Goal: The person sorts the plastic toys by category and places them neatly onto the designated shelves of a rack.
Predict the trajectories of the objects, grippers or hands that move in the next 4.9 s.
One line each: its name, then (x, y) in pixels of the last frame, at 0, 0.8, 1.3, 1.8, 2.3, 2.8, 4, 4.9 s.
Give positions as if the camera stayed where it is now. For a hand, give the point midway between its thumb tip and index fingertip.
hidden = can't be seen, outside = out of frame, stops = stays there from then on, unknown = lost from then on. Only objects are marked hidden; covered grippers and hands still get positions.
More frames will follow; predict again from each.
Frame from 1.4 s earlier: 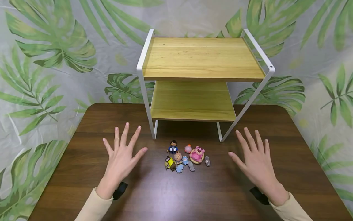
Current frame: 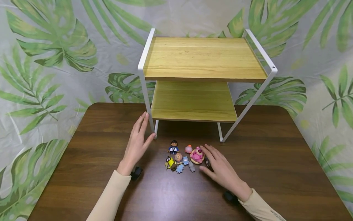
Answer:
pink bear toy on a tan base: (197, 155) (197, 155) (197, 154) (198, 151) (198, 143) (194, 134) (181, 121) (173, 114)
right hand: (202, 156) (199, 155) (199, 154) (201, 150) (199, 141) (196, 133) (183, 119) (175, 113)

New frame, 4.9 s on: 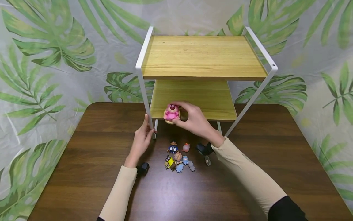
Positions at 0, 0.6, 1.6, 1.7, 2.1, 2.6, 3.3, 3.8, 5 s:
pink bear toy on a tan base: (172, 114) (166, 110) (162, 105) stops
right hand: (174, 112) (168, 108) (165, 103) (165, 103) (166, 103) (174, 106) (180, 119) (178, 131) (174, 146)

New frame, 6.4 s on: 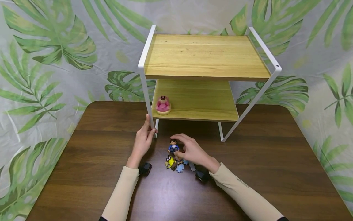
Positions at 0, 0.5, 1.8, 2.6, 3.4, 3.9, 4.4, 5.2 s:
black-haired figure in blue jacket: (174, 147) (175, 143) (178, 129) (179, 116) (180, 108) stops
right hand: (175, 145) (176, 141) (180, 127) (181, 116) (181, 107) (181, 105) (181, 104) (185, 104)

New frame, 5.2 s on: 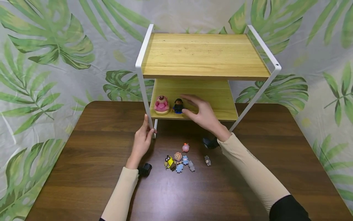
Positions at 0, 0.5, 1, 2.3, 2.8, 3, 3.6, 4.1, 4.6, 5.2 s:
right hand: (184, 104) (189, 109) (191, 118) (181, 149) (179, 154) (179, 155) (179, 156) (179, 157) (179, 157) (181, 150)

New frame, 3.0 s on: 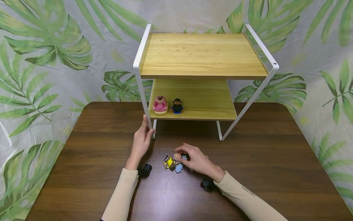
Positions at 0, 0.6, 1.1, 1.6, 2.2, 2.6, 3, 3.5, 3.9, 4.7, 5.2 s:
small beige doll figurine: (177, 157) (177, 158) (178, 158) (178, 159) (180, 151) (182, 147) (185, 142) (188, 136) (191, 131) (194, 122) (196, 114)
right hand: (179, 155) (178, 156) (179, 157) (178, 157) (180, 150) (181, 146) (185, 142) (188, 136) (192, 131) (195, 122) (197, 114)

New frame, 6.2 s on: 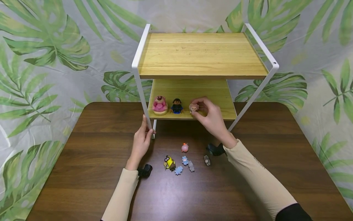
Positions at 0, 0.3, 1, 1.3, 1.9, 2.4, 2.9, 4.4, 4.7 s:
right hand: (194, 108) (194, 108) (193, 108) (196, 107) (204, 111) (205, 117) (201, 125) (189, 141) (187, 143)

